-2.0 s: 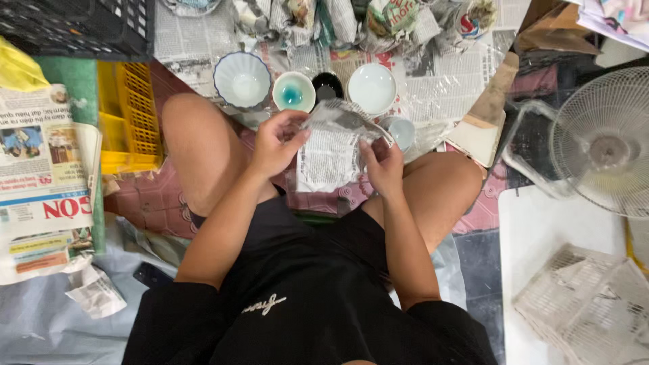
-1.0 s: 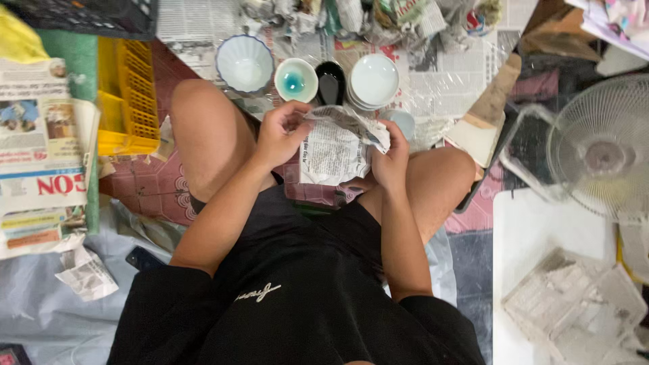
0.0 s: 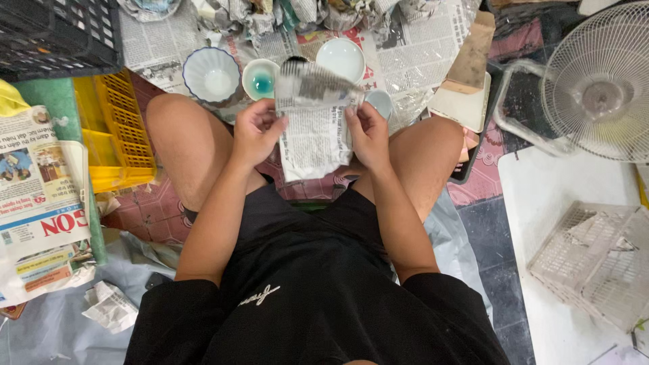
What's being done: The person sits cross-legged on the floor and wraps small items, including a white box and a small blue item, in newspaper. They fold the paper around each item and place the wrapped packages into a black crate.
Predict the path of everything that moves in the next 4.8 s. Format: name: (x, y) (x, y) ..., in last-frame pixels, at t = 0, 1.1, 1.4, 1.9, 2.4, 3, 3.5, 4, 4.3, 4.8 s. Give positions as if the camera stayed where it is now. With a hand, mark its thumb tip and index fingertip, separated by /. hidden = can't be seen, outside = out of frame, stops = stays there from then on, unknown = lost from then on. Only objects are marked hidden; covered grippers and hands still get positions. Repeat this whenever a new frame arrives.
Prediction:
flat folded newspaper piece: (315, 122) (312, 137) (312, 136) (313, 140) (317, 133) (311, 119) (318, 117) (311, 123) stops
left hand: (285, 120)/(286, 109) (291, 124)/(291, 119) (286, 115)/(287, 109) (293, 120)/(293, 114) (298, 130)/(294, 129) (284, 113)/(286, 107) (289, 120)/(295, 121) (289, 119)/(289, 111) (286, 120)/(287, 106) (284, 116)/(284, 109)
right hand: (347, 112)/(343, 108) (330, 127)/(341, 103) (340, 115)/(340, 115) (339, 120)/(341, 108) (346, 110)/(347, 103) (339, 115)/(337, 113) (347, 113)/(345, 110) (335, 126)/(333, 120) (338, 119)/(336, 112) (341, 118)/(339, 105)

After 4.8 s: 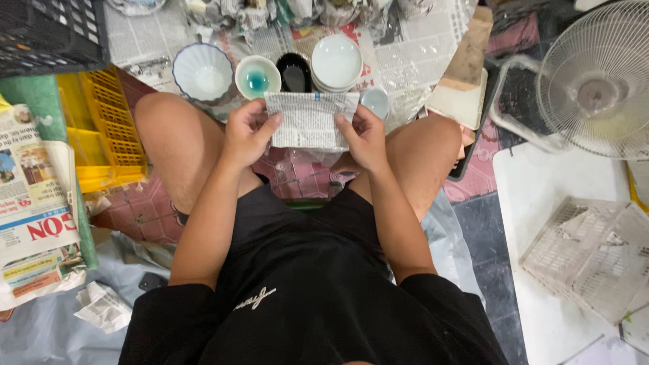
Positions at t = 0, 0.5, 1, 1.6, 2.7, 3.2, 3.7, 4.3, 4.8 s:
flat folded newspaper piece: (309, 120) (317, 126) (301, 151) (303, 146) (308, 123) (301, 144) (306, 140) (316, 136) (318, 139)
left hand: (280, 117)/(280, 109) (293, 123)/(293, 116) (293, 132)/(292, 123) (269, 124)/(270, 118) (266, 118)/(273, 125) (285, 140)/(279, 135) (301, 136)/(296, 127) (312, 154)/(313, 143) (315, 162)/(314, 142)
right hand: (338, 118)/(336, 105) (340, 113)/(339, 107) (321, 124)/(314, 122) (334, 118)/(330, 112) (343, 113)/(335, 114) (323, 132)/(324, 130) (322, 119)/(321, 122) (331, 114)/(332, 112) (329, 117)/(329, 112)

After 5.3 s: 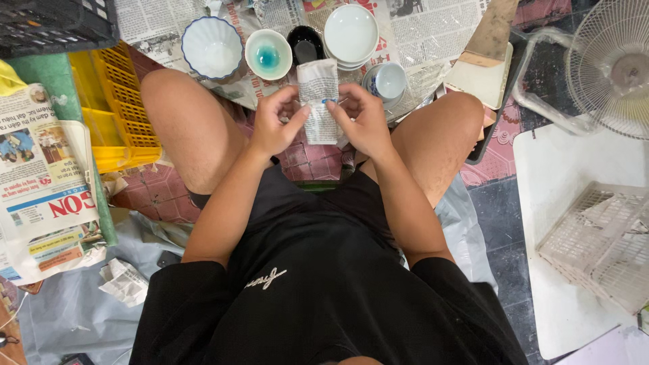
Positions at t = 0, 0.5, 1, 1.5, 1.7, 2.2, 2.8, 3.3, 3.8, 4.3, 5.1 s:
flat folded newspaper piece: (320, 101) (317, 119) (315, 121) (316, 121) (314, 119) (327, 129) (328, 118) (320, 109) (319, 112) stops
left hand: (308, 109)/(307, 97) (298, 110)/(309, 101) (294, 118)/(310, 112) (304, 106)/(307, 96) (301, 104)/(302, 96) (315, 113)/(315, 107) (317, 119)/(308, 120) (307, 113)/(308, 94) (297, 115)/(315, 107) (302, 128)/(309, 95) (319, 114)/(318, 113)
right hand: (329, 106)/(332, 94) (336, 109)/(329, 97) (325, 122)/(322, 107) (325, 121)/(326, 119) (327, 118)/(329, 119) (337, 115)/(331, 104) (337, 114)/(340, 82) (333, 109)/(334, 95) (342, 110)/(327, 96) (328, 112)/(327, 94) (331, 110)/(333, 117)

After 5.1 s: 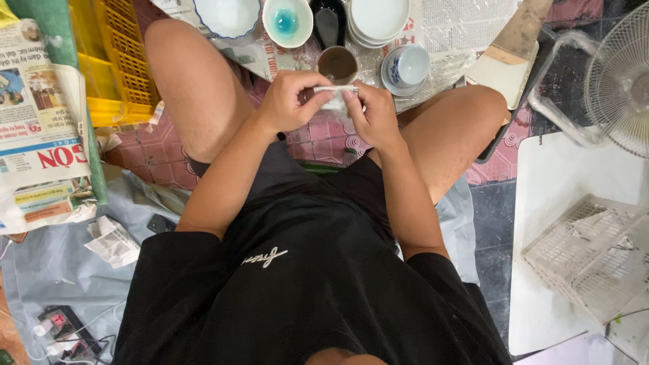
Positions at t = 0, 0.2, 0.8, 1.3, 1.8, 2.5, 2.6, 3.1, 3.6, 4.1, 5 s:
flat folded newspaper piece: (335, 96) (336, 98) (336, 101) (138, 21) hidden hidden hidden hidden hidden hidden hidden
crumpled newspaper wrapping: outside outside outside outside outside outside outside outside (308, 63) (326, 76) (358, 78)
left hand: (332, 95)/(331, 93) (329, 100)/(325, 101) (330, 104)/(333, 102) (161, 30)/(116, 2) outside outside outside outside (318, 79)/(317, 52) (332, 99)/(309, 52) (332, 124)/(323, 46)
right hand: (345, 91)/(345, 99) (348, 89)/(345, 102) (347, 95)/(340, 103) (307, 141)/(308, 103) (297, 134)/(288, 101) (333, 96)/(330, 65) (333, 96)/(332, 66) (333, 100)/(334, 74) (372, 75)/(368, 59) (348, 87)/(336, 72) (364, 88)/(367, 70)

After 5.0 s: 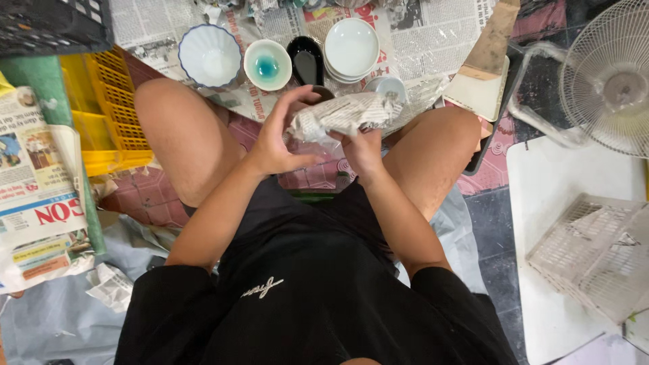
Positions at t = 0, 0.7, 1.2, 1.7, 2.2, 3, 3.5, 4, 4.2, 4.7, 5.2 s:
crumpled newspaper wrapping: (343, 116) (360, 118) (347, 116) (343, 111) (343, 101) (332, 127) (340, 113) (343, 105) (317, 130) (305, 146) (306, 132)
small pale blue ceramic dish: hidden hidden hidden hidden hidden hidden (294, 131) (210, 58) (193, 45) (211, 43) (215, 42)
left hand: (320, 160)/(307, 92) (320, 153)/(328, 141) (323, 145)/(309, 135) (299, 120)/(299, 115) (258, 101)/(237, 87) (307, 143)/(309, 118) (314, 151)/(308, 119) (221, 59)/(201, 49) (203, 39)/(188, 21) (220, 57)/(212, 30) (223, 61)/(206, 20)
right hand: (350, 122)/(351, 105) (365, 120)/(364, 106) (370, 111)/(357, 106) (367, 113)/(368, 98) (362, 119)/(357, 121) (342, 139)/(350, 117) (345, 135)/(354, 123) (360, 128)/(392, 103) (342, 145)/(358, 116) (326, 158)/(326, 130) (332, 151)/(340, 122)

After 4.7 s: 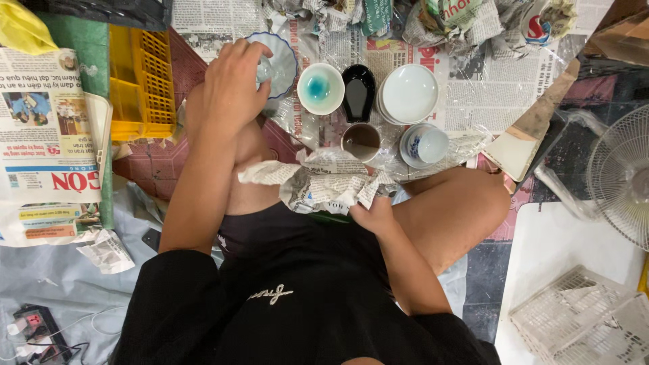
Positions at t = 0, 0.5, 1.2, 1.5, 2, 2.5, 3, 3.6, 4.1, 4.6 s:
crumpled newspaper wrapping: (330, 185) (334, 168) (361, 179) (355, 180) (302, 138) (341, 156) (382, 189) (365, 182) (358, 169) (342, 154)
left hand: (267, 81)/(266, 56) (269, 86)/(263, 45) (340, 165)/(355, 150) (341, 170)/(351, 151) (267, 87)/(257, 72) (292, 138)/(287, 113) (300, 169)/(340, 165) (334, 166)/(331, 167) (334, 183)/(332, 170) (340, 205)/(337, 184)
right hand: (346, 197)/(354, 170) (353, 190)/(368, 163) (427, 185)/(410, 143) (365, 183)/(415, 140) (376, 219)/(389, 169) (454, 168)/(453, 150) (440, 164)/(442, 155) (435, 177)/(457, 153) (391, 212)/(425, 148) (379, 191)/(394, 184)

